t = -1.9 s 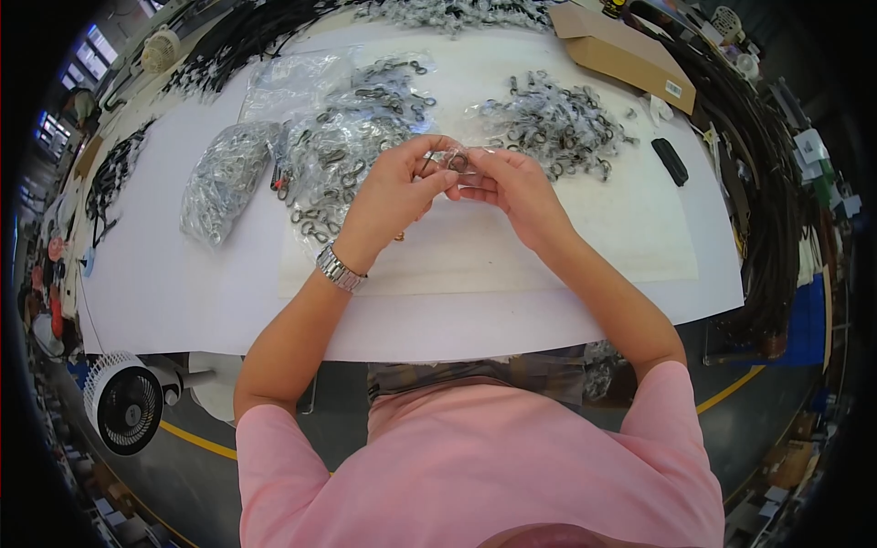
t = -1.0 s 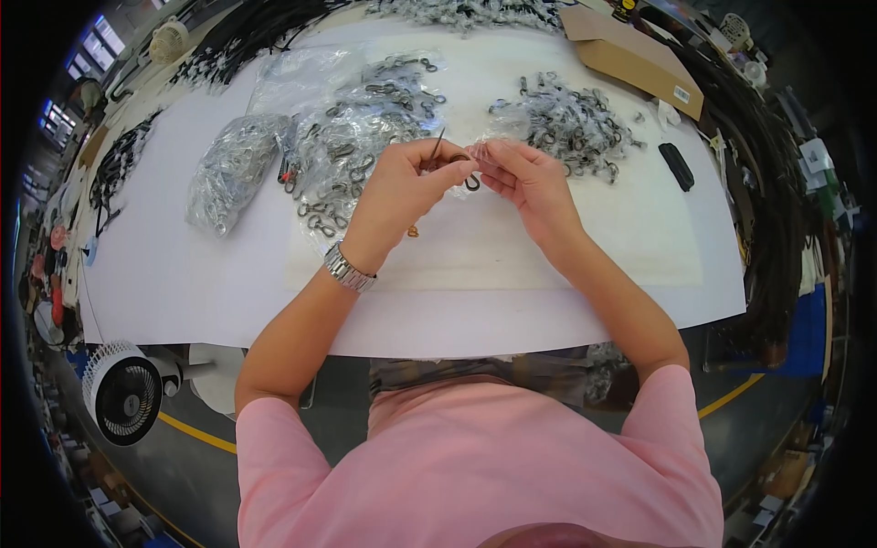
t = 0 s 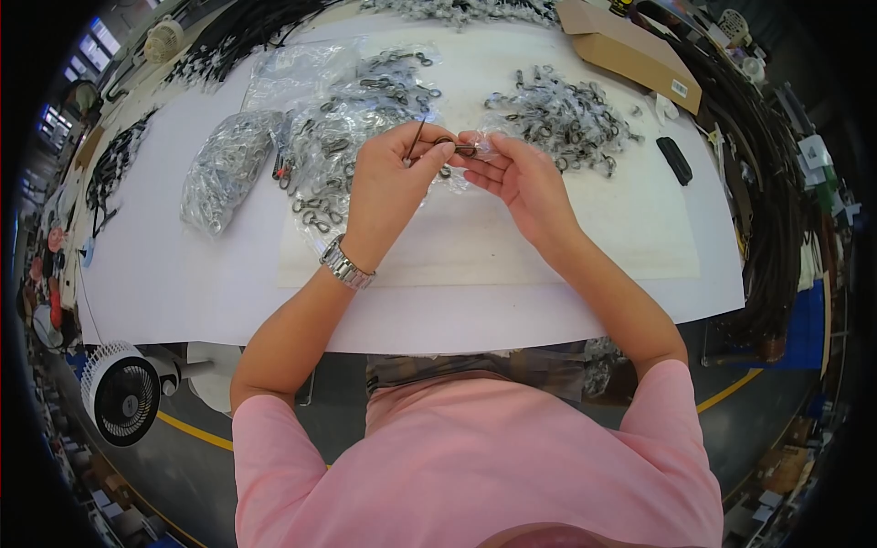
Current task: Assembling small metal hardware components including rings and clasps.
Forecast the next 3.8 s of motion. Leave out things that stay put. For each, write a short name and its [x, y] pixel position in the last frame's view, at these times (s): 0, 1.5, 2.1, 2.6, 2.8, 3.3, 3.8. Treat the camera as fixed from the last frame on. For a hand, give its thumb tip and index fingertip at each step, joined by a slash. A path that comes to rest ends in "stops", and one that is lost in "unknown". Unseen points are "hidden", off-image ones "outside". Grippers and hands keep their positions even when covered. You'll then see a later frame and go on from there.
thin metal needle tool: [417, 137] [422, 141] [417, 143] [430, 135] [439, 134] [376, 125] [452, 162]
metal ring clasp with plastic sleeve: [465, 149] [472, 139] [469, 145] [464, 177] [469, 178] [445, 163] [465, 154]
left hand: [451, 142]/[455, 141] [454, 142]/[448, 144] [457, 149]/[454, 160] [463, 156]/[459, 165] [465, 154]/[459, 163] [416, 139]/[426, 136] [453, 156]/[474, 167]
right hand: [501, 132]/[467, 138] [500, 129]/[462, 126] [482, 132]/[451, 141] [470, 160]/[459, 180] [472, 168]/[461, 184] [458, 172]/[460, 181] [477, 165]/[478, 170]

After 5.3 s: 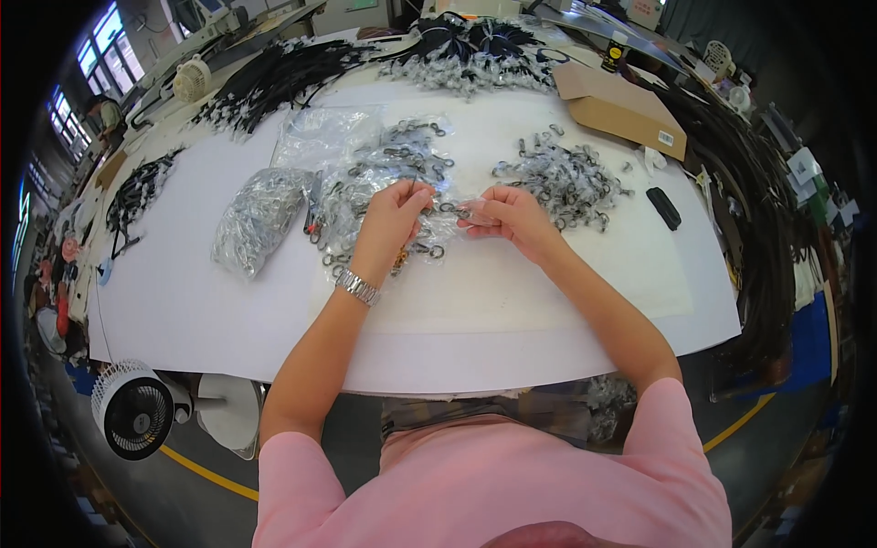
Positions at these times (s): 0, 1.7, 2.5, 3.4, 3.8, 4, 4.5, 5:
thin metal needle tool: [411, 190] [455, 216] [467, 216] [460, 208] [430, 203] [428, 200] [432, 205] [433, 207]
metal ring clasp with plastic sleeve: [455, 210] [472, 237] [478, 213] [474, 223] [477, 214] stops
left hand: [430, 189]/[436, 195] [466, 227]/[463, 230] [484, 222]/[486, 237] [477, 222]/[480, 226] [467, 206]/[469, 208] stops
right hand: [478, 205]/[478, 211] [468, 247]/[464, 269] [493, 196]/[466, 204] [515, 193]/[490, 200] [504, 201]/[487, 205] stops

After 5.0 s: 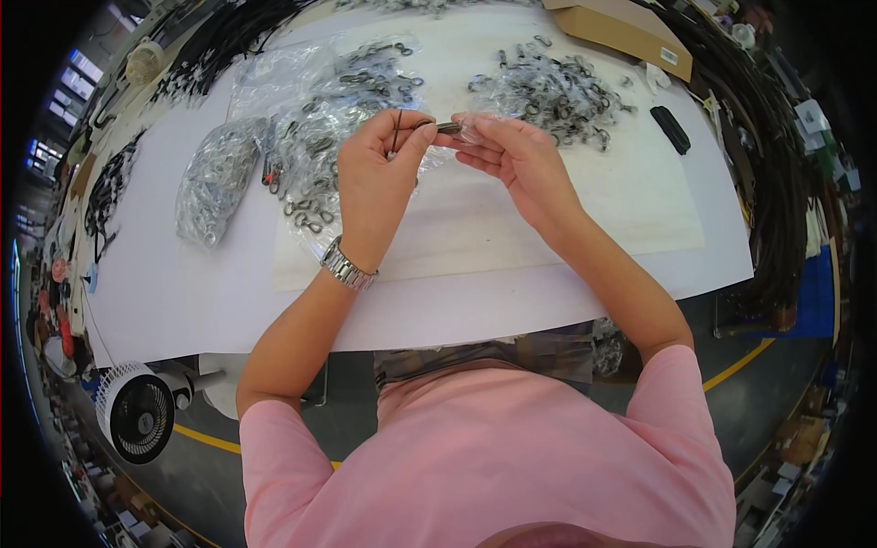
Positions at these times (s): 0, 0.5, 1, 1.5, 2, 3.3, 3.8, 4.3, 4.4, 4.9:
thin metal needle tool: [396, 132] [401, 132] [396, 130] [398, 130] [415, 138] [449, 128] [416, 118] [460, 139] [470, 135] [376, 100]
metal ring clasp with plastic sleeve: [448, 127] [451, 130] [450, 126] [452, 127] [464, 133] [492, 155] [498, 127] [461, 139] [466, 139] [497, 123]
left hand: [432, 129]/[432, 127] [434, 129]/[435, 127] [430, 124]/[431, 123] [433, 124]/[432, 125] [454, 133]/[449, 150] [478, 160]/[475, 163] [426, 127]/[438, 135] [454, 149]/[469, 134] [454, 148]/[472, 133] [391, 107]/[407, 102]
right hand: [487, 116]/[463, 123] [490, 110]/[463, 122] [491, 114]/[460, 116] [488, 112]/[461, 119] [472, 127]/[446, 120] [499, 142]/[493, 158] [507, 130]/[501, 143] [473, 144]/[466, 158] [476, 144]/[468, 158] [534, 85]/[515, 88]

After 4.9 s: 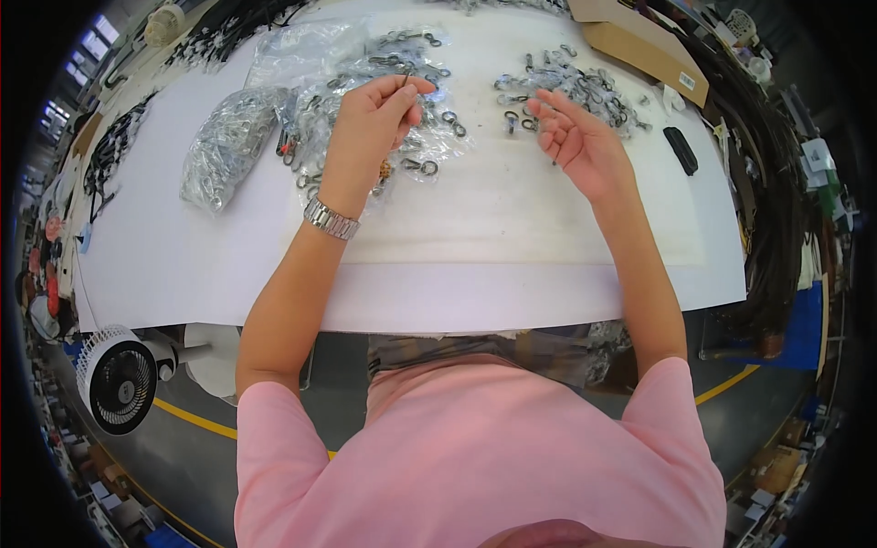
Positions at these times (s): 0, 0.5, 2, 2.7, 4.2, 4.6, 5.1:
thin metal needle tool: [406, 84] [412, 91] [463, 131] [452, 128] [437, 124] [450, 131] [433, 112]
metal ring clasp with plastic sleeve: [454, 123] [463, 126] [482, 165] [483, 131] [485, 128] [486, 128] [480, 150]
left hand: [421, 92]/[436, 90] [425, 97]/[440, 101] [469, 135]/[465, 135] [485, 139]/[488, 145] [472, 129]/[472, 118] [479, 132]/[476, 118] [470, 120]/[473, 129]
right hand: [560, 90]/[540, 91] [478, 139]/[490, 137] [480, 152]/[474, 168] [496, 110]/[469, 119] [524, 105]/[498, 111] [508, 119]/[485, 117] [492, 129]/[475, 113]

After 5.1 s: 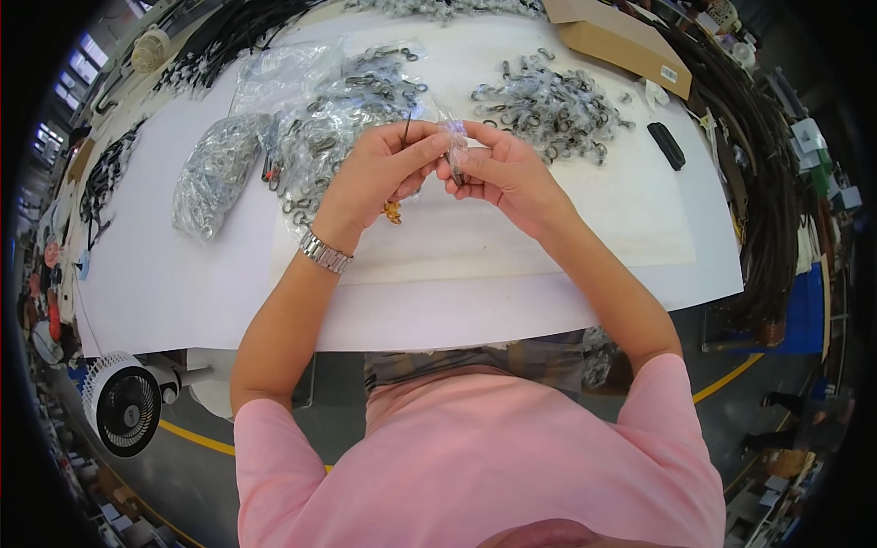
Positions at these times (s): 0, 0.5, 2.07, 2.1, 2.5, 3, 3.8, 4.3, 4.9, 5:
thin metal needle tool: [406, 130] [411, 137] [449, 150] [448, 150] [436, 145] [370, 107] [408, 134] [431, 145] stops
metal ring clasp with plastic sleeve: [455, 164] [447, 159] [454, 150] [453, 150] [462, 129] hidden hidden hidden hidden hidden
metal ring clasp with plastic sleeve: hidden hidden hidden hidden hidden [406, 176] [445, 151] [464, 146] stops
left hand: [442, 136]/[447, 144] [439, 141]/[439, 149] [452, 163]/[467, 164] [451, 159]/[466, 162] [432, 141]/[449, 139] [381, 105]/[398, 108] [430, 139]/[422, 168] [457, 159]/[462, 173] stops
right hand: [465, 143]/[449, 127] [445, 170]/[447, 160] [462, 155]/[451, 162] [462, 154]/[450, 161] [471, 142]/[456, 148] [422, 194]/[419, 172] [462, 142]/[455, 147] [478, 119]/[473, 130] [478, 123]/[453, 135] [479, 123]/[453, 135]

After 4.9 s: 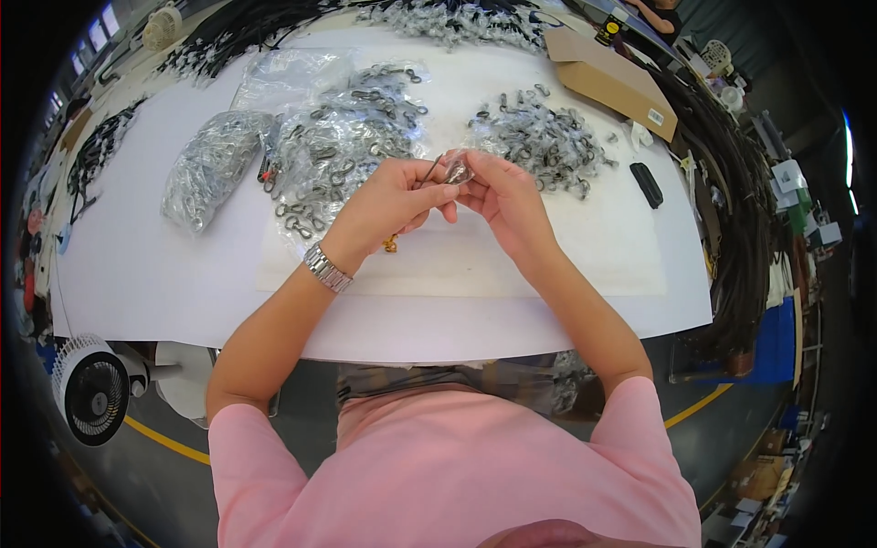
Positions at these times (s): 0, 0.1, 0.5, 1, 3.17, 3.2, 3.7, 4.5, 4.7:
thin metal needle tool: [432, 169] [429, 167] [405, 153] [402, 154] [406, 155] [405, 156] [394, 141] [433, 160] [441, 174]
metal ring clasp with plastic sleeve: [458, 173] [458, 170] [433, 165] [450, 162] [458, 162] [458, 161] [463, 166] [475, 203] [469, 210]
left hand: [456, 188]/[453, 199] [453, 183]/[453, 194] [436, 160]/[441, 171] [439, 158]/[440, 156] [443, 162]/[439, 168] [444, 161]/[440, 168] [434, 147]/[435, 162] [465, 180]/[463, 181] [469, 190]/[468, 192]
right hand: [478, 151]/[453, 159] [480, 151]/[453, 159] [499, 142]/[473, 152] [490, 147]/[465, 153] [490, 147]/[468, 147] [487, 149]/[464, 147] [478, 156]/[466, 139] [476, 183]/[461, 205] [474, 194]/[462, 212]

